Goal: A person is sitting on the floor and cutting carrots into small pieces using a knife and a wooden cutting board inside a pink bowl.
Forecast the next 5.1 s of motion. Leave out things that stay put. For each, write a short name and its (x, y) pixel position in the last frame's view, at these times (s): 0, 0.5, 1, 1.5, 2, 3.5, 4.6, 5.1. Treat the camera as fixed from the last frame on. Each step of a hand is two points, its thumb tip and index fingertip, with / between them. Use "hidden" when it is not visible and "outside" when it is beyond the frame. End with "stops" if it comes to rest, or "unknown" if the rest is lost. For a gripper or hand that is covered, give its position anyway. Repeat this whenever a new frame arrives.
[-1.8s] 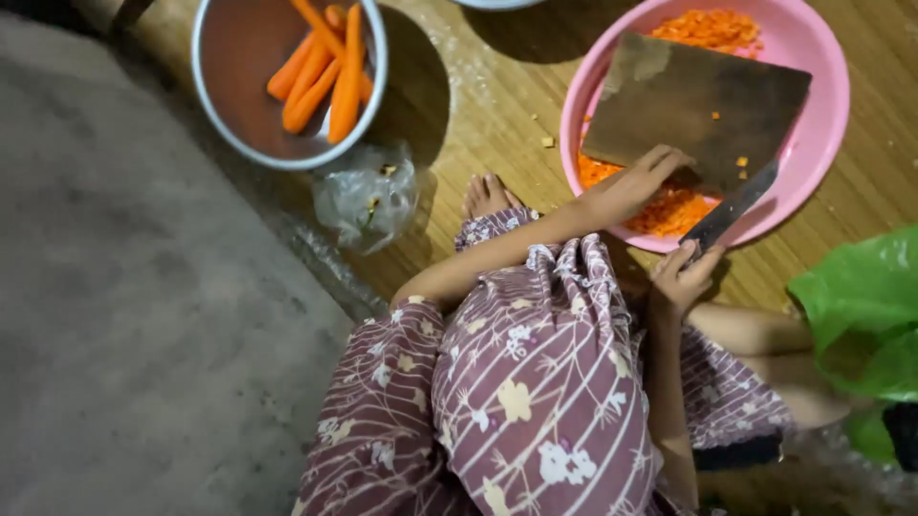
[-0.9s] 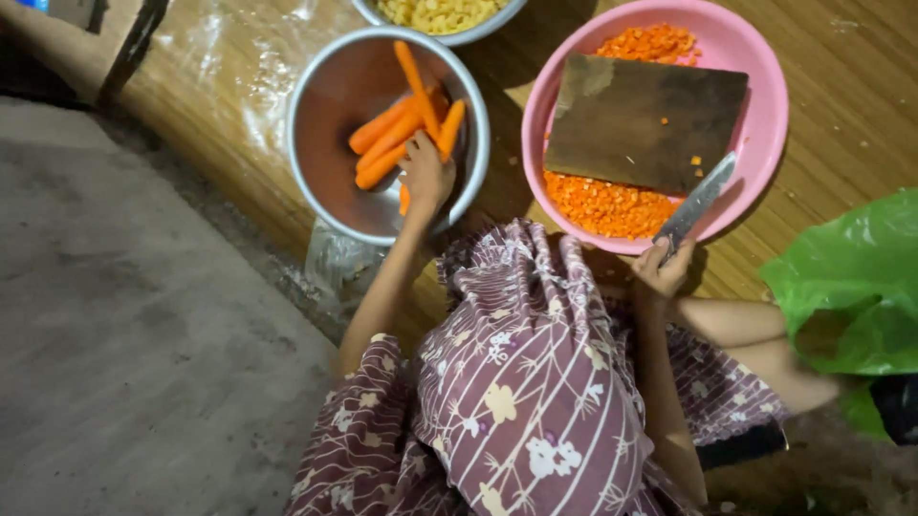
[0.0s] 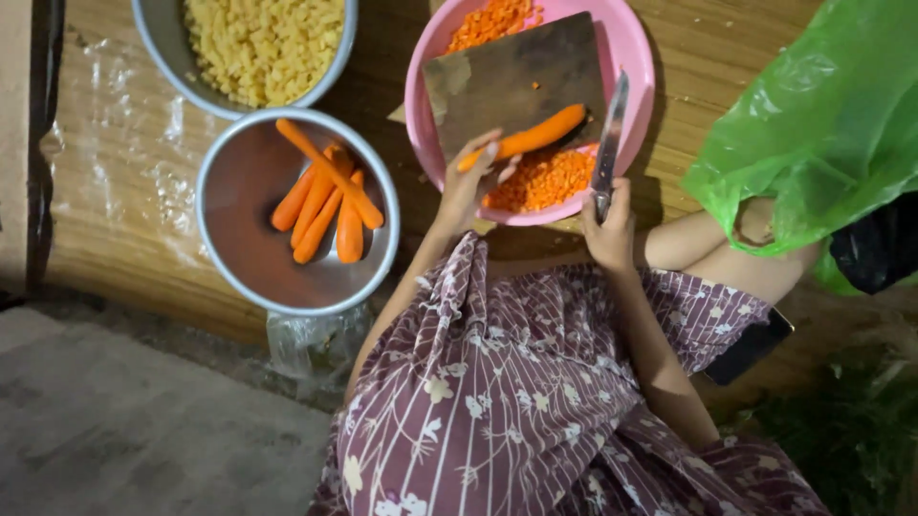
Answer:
kitchen knife: (610, 143) (570, 152) (561, 147) (548, 132) (548, 126) (540, 118) (536, 133) (538, 120)
medium peeled carrot: (525, 139) (530, 168) (529, 148) (538, 150) (535, 152) (537, 140) (528, 136) (498, 161)
left hand: (496, 145)/(498, 129) (480, 177)/(470, 167) (477, 170)/(469, 163) (495, 181)/(474, 184) (499, 188)/(473, 194) (480, 174)/(473, 173) (481, 166)/(472, 151) (485, 168)/(473, 156)
right hand: (586, 199)/(600, 184) (567, 203)/(580, 190) (562, 191)/(574, 177) (556, 183)/(575, 166) (554, 182)/(575, 170) (563, 168)/(568, 165) (525, 175)/(547, 165) (538, 174)/(558, 155)

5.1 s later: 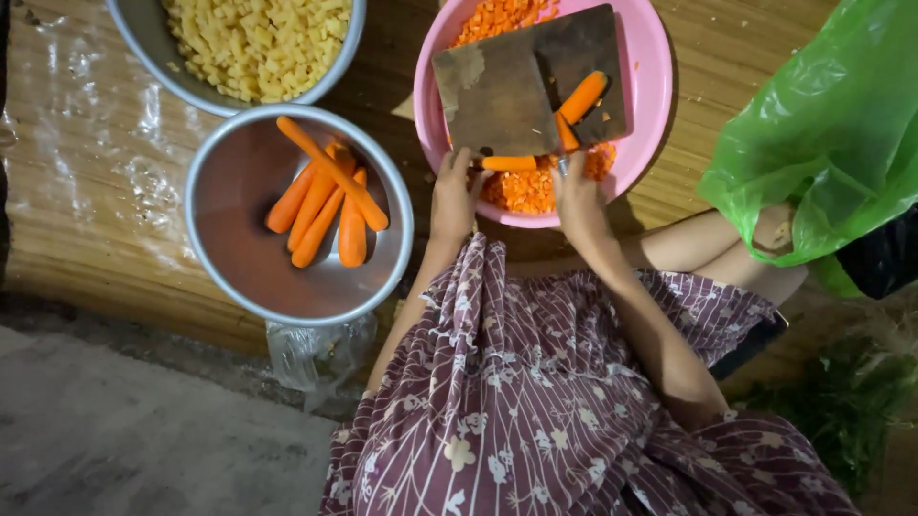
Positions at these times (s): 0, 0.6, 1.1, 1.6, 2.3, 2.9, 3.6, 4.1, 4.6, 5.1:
kitchen knife: (549, 115) (587, 101) (535, 136) (595, 124) (552, 135) (544, 131) (555, 145) (525, 133) (601, 110) (626, 105)
medium peeled carrot: (508, 163) (511, 103) (535, 104) (599, 86) (639, 74) (639, 74) (639, 74) (639, 74) (639, 74) hidden
long thin peeled carrot: (333, 172) (333, 172) (338, 177) (489, 136) (522, 129) (530, 136) (531, 134) (519, 150) (567, 117) (624, 107)
left hand: (495, 173)/(482, 160) (368, 128)/(338, 117) (344, 170)/(326, 159) (475, 144)/(459, 132) (478, 157)/(472, 145) (466, 176)/(465, 164) (500, 170)/(484, 165) (502, 169)/(486, 164) (555, 138)/(541, 129) (479, 174)/(486, 152)
right hand: (548, 173)/(570, 152) (568, 172)/(585, 164) (530, 183)/(544, 169) (573, 160)/(592, 146) (556, 194)/(573, 175) (560, 197)/(566, 187) (546, 194)/(572, 174) (543, 195)/(552, 182) (593, 166)/(619, 151) (607, 173)/(629, 159)

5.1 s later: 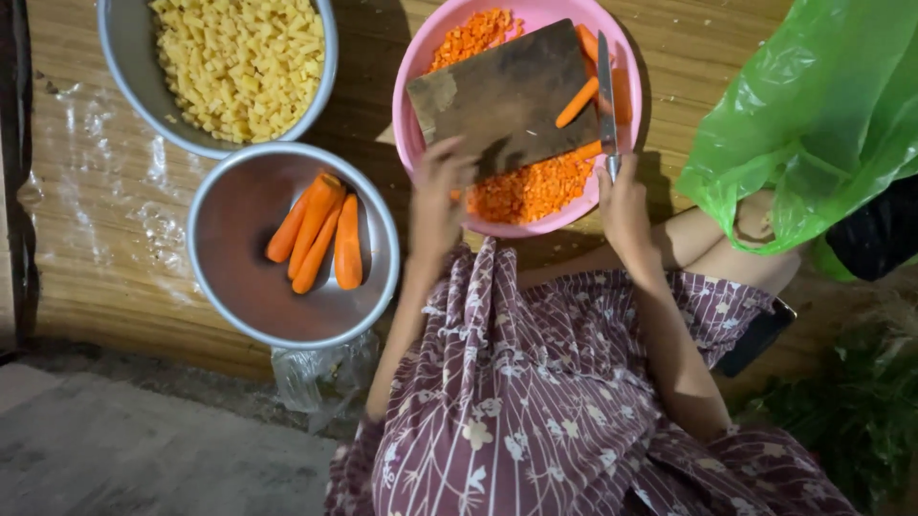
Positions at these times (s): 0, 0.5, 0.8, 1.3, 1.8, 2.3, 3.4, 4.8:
kitchen knife: (607, 105) (565, 127) (571, 128) (585, 122) (570, 159) (526, 140) (555, 114) (581, 89)
thick tapered peeled carrot: (313, 222) (313, 222) (316, 212) (293, 186) (518, 155) (525, 158) (496, 138) (573, 114)
left hand: (468, 178)/(473, 156) (329, 256)/(302, 258) (340, 250)/(318, 265) (302, 241)/(312, 254) (489, 184)/(461, 182) (480, 177)/(464, 187) (487, 173)/(466, 165) (506, 163)/(500, 132)
right hand: (593, 170)/(614, 155) (566, 184)/(581, 171) (570, 185)/(585, 168) (583, 188)/(594, 174) (556, 199)/(573, 180) (544, 197)/(557, 184) (560, 181)/(584, 161) (565, 172)/(574, 162)

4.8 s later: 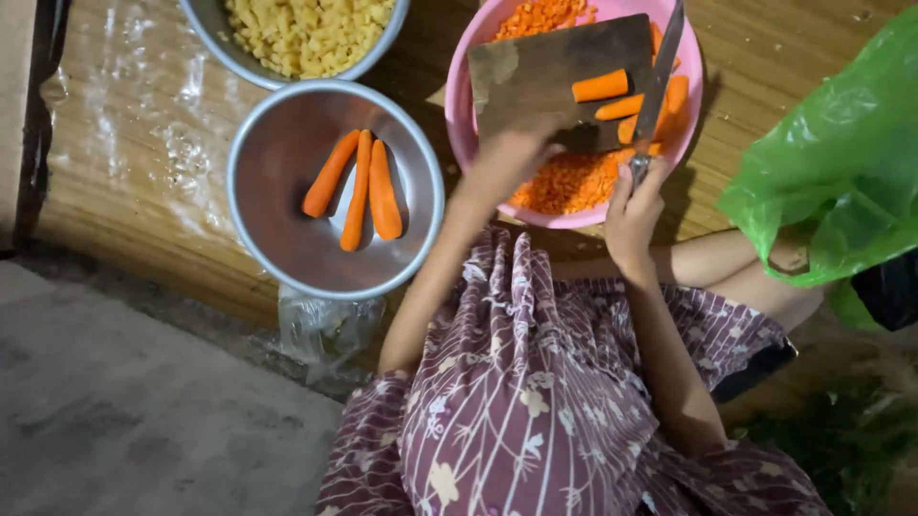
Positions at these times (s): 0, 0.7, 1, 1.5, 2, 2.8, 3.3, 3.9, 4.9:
kitchen knife: (657, 89) (636, 102) (665, 109) (636, 123) (578, 122) (589, 128) (593, 111) (588, 108) (575, 131)
stout peeled carrot: (383, 192) (385, 147) (563, 100) (577, 118) (577, 127) (581, 131) (573, 114) (572, 111) (576, 153)
left hand: (565, 151)/(564, 119) (418, 179)/(380, 167) (550, 148)/(525, 108) (545, 135)/(532, 111) (571, 135)/(539, 127) (579, 151)/(551, 138) (545, 135)/(536, 110) (543, 134)/(533, 106) (583, 129)/(573, 173)
right hand: (623, 168)/(632, 160) (616, 175)/(620, 177) (631, 179)/(631, 180) (607, 166)/(634, 147) (578, 179)/(596, 165) (588, 185)/(611, 172) (586, 176)/(613, 159) (577, 167)/(599, 154) (580, 191)/(597, 175)

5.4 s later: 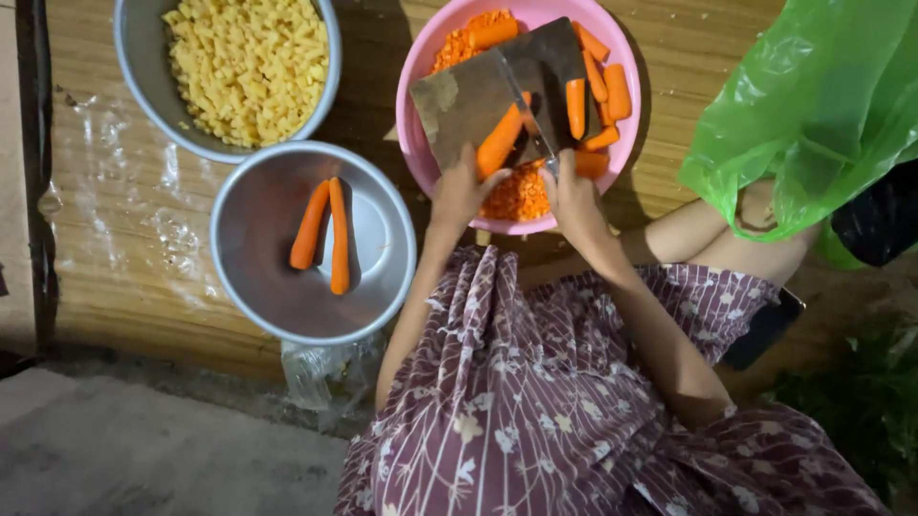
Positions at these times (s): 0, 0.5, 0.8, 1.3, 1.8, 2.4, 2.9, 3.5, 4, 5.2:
kitchen knife: (526, 115) (512, 106) (502, 104) (502, 93) (508, 138) (513, 111) (505, 108) (520, 97) (507, 111) (507, 123)
stout peeled carrot: (502, 138) (495, 124) (495, 119) (496, 115) (497, 135) (510, 132) (501, 128) (505, 134) (511, 143) (518, 145)
left hand: (508, 173)/(477, 157) (470, 147)/(452, 125) (462, 137)/(451, 117) (465, 131)/(448, 117) (457, 119)/(453, 136) (499, 149)/(465, 130) (473, 139)/(455, 139) (481, 130)/(454, 131) (497, 167)/(454, 159) (494, 173)/(473, 154)
right hand: (535, 175)/(556, 150) (520, 168)/(544, 146) (510, 159)/(532, 141) (506, 156)/(532, 133) (514, 177)/(531, 157) (522, 171)/(543, 151) (513, 164)/(536, 144) (513, 155)/(541, 133) (511, 172)/(534, 153) (522, 178)/(539, 159)

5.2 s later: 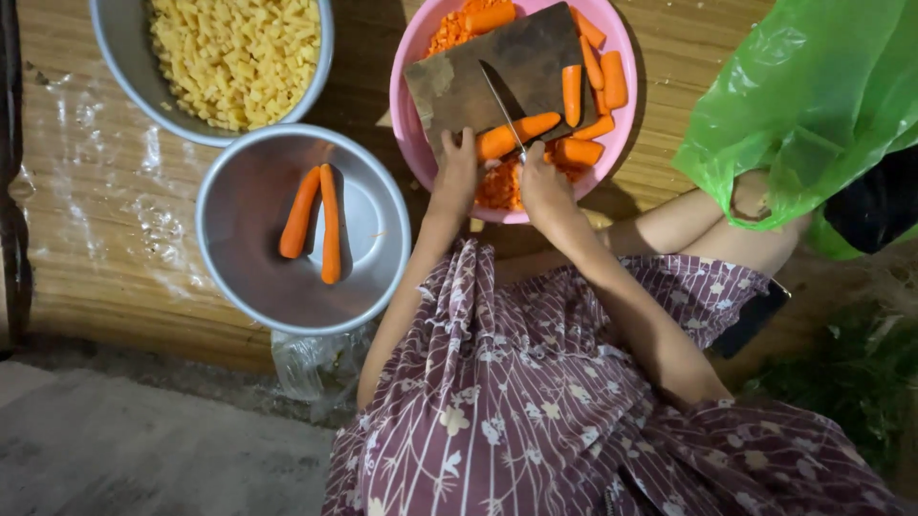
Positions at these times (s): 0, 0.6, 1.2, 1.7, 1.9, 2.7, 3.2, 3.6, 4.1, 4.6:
kitchen knife: (505, 112) (495, 93) (507, 109) (497, 109) (524, 71) (482, 117) (473, 129) (478, 116) (485, 132) (484, 132)
stout peeled carrot: (516, 135) (475, 134) (504, 121) (501, 125) (517, 69) (505, 137) (490, 139) (500, 127) (493, 138) (494, 147)
left hand: (491, 162)/(471, 143) (480, 147)/(444, 145) (495, 134)/(471, 141) (449, 135)/(442, 131) (412, 139)/(410, 129) (460, 113)/(468, 116) (447, 118)/(462, 139) (467, 119)/(472, 129) (480, 139)/(449, 131) (492, 162)/(471, 150)
right hand: (519, 168)/(537, 149) (507, 153)/(524, 139) (518, 169)/(540, 147) (511, 166)/(529, 144) (505, 129)/(540, 105) (498, 203)/(510, 167) (477, 191)/(490, 166) (495, 178)/(513, 154) (497, 183)/(509, 170) (505, 189)/(508, 178)

